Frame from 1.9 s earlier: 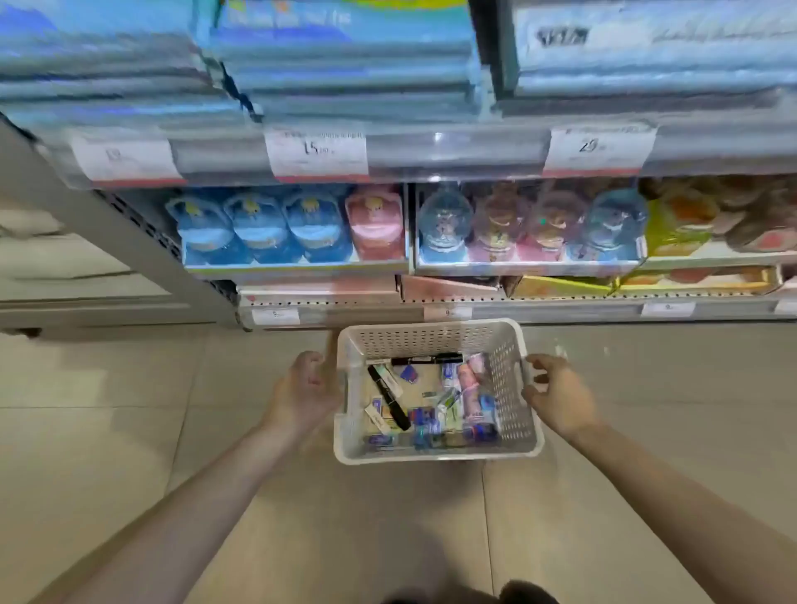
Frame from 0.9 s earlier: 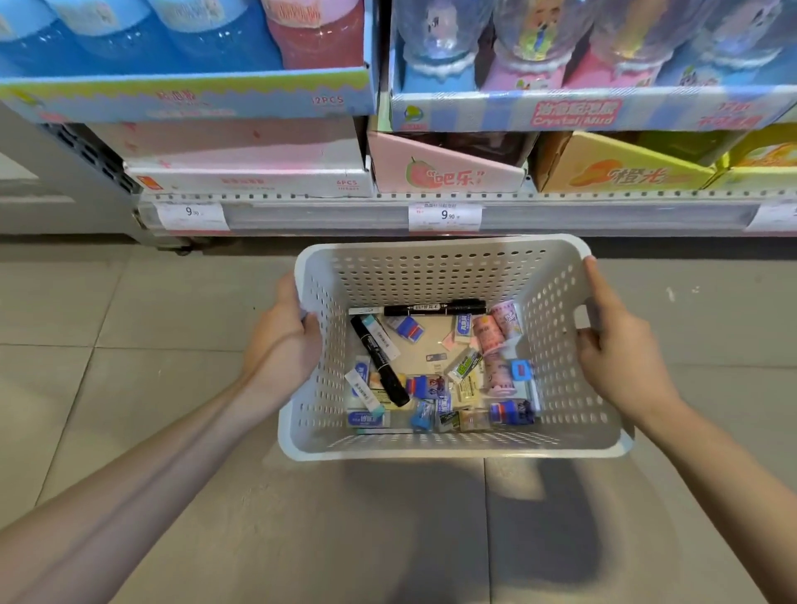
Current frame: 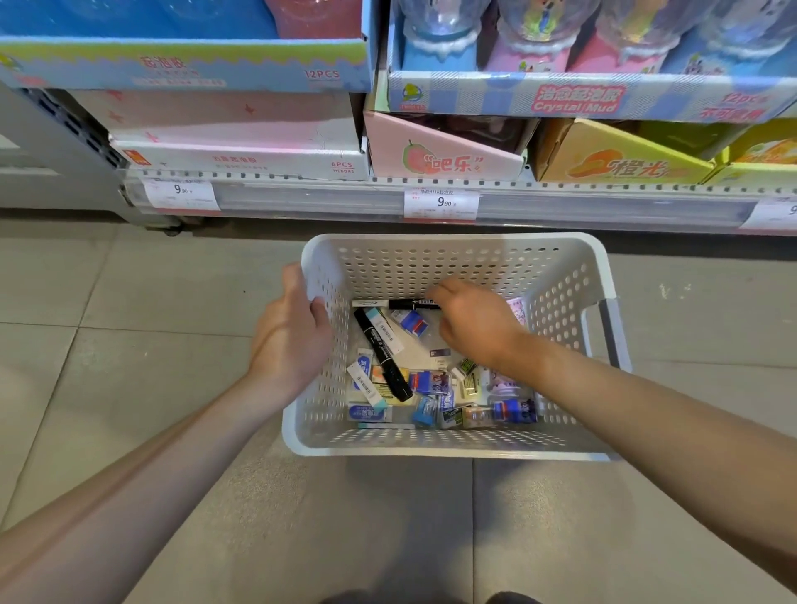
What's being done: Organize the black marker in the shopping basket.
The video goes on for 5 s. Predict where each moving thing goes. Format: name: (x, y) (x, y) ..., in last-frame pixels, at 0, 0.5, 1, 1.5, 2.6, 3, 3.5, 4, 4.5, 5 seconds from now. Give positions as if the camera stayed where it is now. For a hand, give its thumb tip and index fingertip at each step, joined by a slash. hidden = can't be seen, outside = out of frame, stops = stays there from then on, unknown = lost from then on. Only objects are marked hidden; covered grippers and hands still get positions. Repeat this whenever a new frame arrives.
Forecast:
black marker: (426, 304) (431, 313) (417, 320) (394, 316) (384, 319) (382, 318) (401, 324) (392, 309) (402, 309) (400, 306)
right hand: (447, 311)/(428, 290) (446, 318)/(428, 293) (450, 329)/(417, 304) (410, 325)/(391, 301) (395, 338)/(377, 303) (390, 330)/(377, 306) (405, 333)/(386, 308) (405, 347)/(408, 335) (450, 314)/(436, 303) (435, 313)/(432, 311)

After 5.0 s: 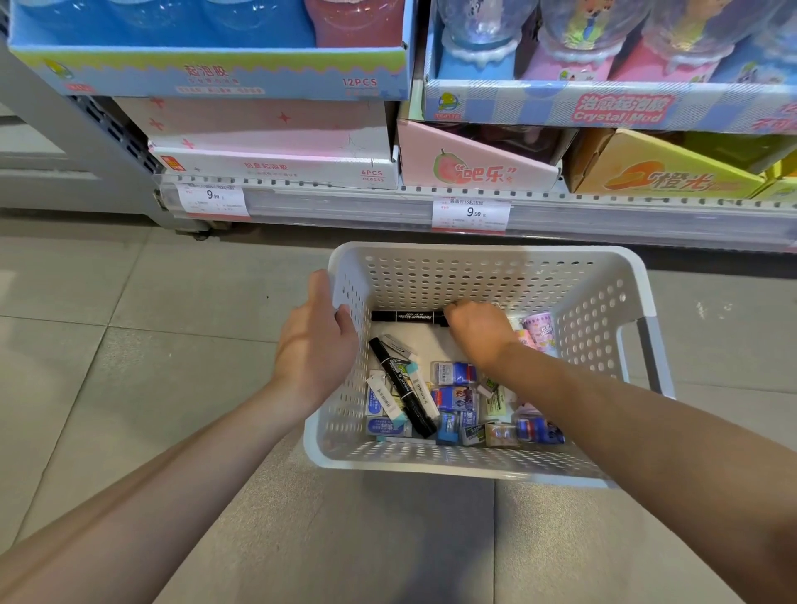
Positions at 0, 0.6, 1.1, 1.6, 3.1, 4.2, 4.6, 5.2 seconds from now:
black marker: (402, 387) (398, 387) (405, 376) (422, 329) (419, 324) (422, 327) stops
green and black packaged eraser: hidden hidden hidden (397, 349) (397, 349) (404, 354) (396, 345) (385, 337)
right hand: (459, 324)/(455, 322) (400, 398)/(412, 377) (396, 379)/(415, 379) (444, 328)/(433, 319) (415, 338)/(414, 321) (417, 375)/(414, 338) (412, 363)/(411, 346) (404, 354)/(401, 341)

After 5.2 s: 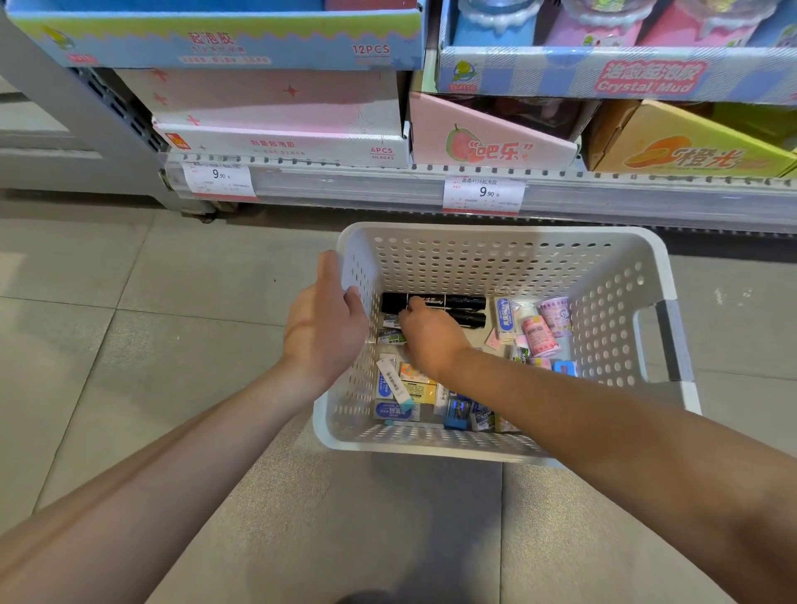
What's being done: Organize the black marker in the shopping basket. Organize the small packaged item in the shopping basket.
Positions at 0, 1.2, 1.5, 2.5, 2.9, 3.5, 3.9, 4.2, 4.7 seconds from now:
green and black packaged eraser: (517, 355) (517, 355) (517, 355) (512, 362) (515, 365) (490, 336) (474, 331) (439, 328) (399, 315)
right hand: (413, 339)/(409, 326) (414, 338)/(407, 324) (411, 339)/(400, 323) (512, 371)/(513, 345) (516, 377)/(508, 338) (485, 329)/(471, 324) (466, 319)/(449, 304) (430, 322)/(432, 314) (396, 314)/(397, 306)

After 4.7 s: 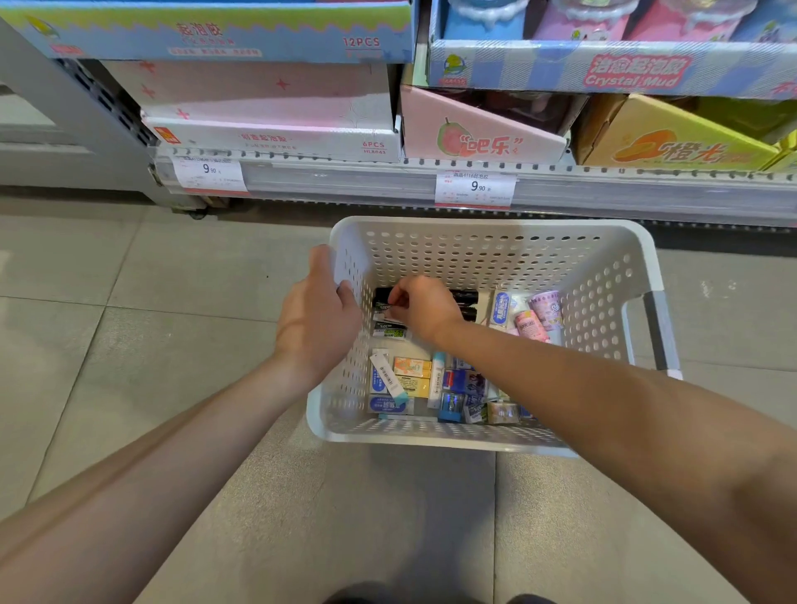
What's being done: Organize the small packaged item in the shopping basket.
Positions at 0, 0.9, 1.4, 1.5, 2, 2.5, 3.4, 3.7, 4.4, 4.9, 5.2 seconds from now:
small pink jar: (530, 326) (530, 326) (530, 326) (530, 326) (530, 326) (530, 326) (530, 326) (530, 326) (530, 326) (530, 326) (527, 373)
small pinkish-purple jar: (539, 382) (539, 382) (539, 382) (539, 382) (539, 382) (539, 382) (539, 382) (539, 382) (539, 382) (539, 382) (510, 383)
right hand: (388, 310)/(390, 301) (410, 331)/(396, 307) (406, 338)/(396, 311) (405, 338)/(396, 310) (390, 339)/(393, 309) (411, 321)/(397, 305) (522, 367)/(503, 360) (521, 385)/(501, 363) (538, 357)/(508, 354) (549, 332)/(514, 315) (549, 401)/(523, 370)

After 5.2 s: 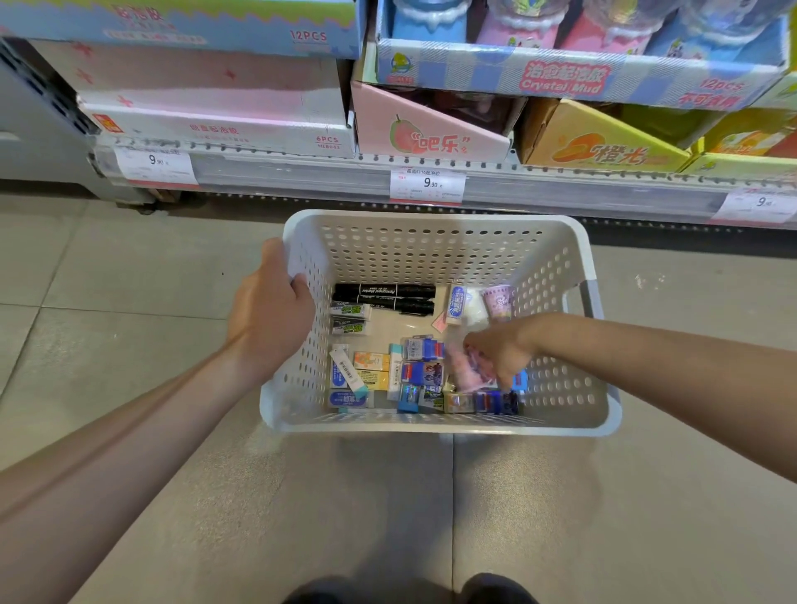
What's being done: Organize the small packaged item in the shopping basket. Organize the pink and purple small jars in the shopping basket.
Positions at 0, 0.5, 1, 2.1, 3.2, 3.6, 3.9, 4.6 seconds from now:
small pink jar: (483, 362) (488, 387) (475, 356) hidden (455, 296) (449, 293) stops
right hand: (502, 387)/(478, 359) (476, 400)/(468, 374) (465, 362)/(459, 363) (482, 339)/(455, 329) (450, 299)/(453, 293) (434, 300)/(454, 289) (434, 300)/(458, 286) (490, 308)/(500, 291)

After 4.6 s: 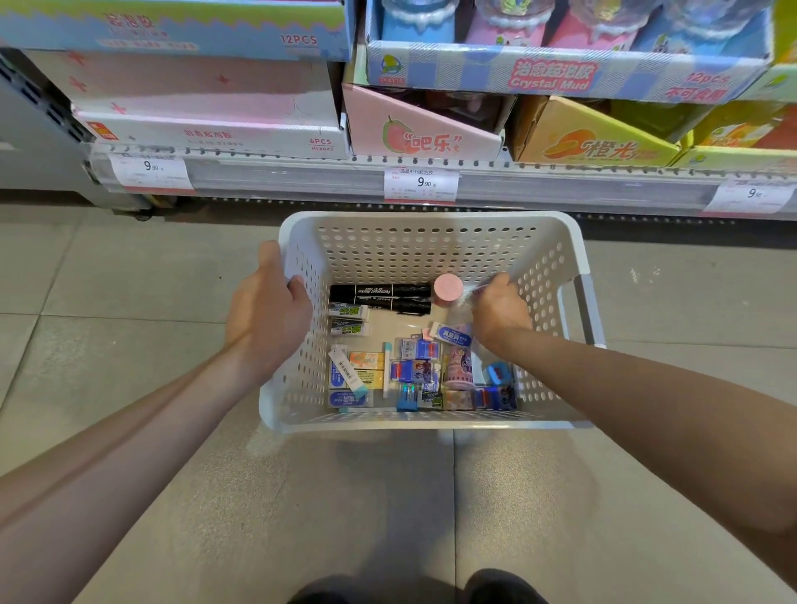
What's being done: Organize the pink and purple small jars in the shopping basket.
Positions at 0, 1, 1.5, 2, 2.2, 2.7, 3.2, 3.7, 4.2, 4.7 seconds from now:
small pinkish-purple jar: (457, 367) (457, 367) (457, 367) (457, 367) (457, 367) (451, 364) (482, 322) hidden hidden hidden
right hand: (487, 306)/(497, 288) (477, 301)/(490, 288) (469, 296)/(481, 286) (464, 303)/(484, 286) (460, 331)/(482, 311) (435, 378)/(456, 337) (493, 331)/(494, 314) (509, 291)/(500, 267) (503, 279)/(490, 281) (493, 278)/(491, 272)

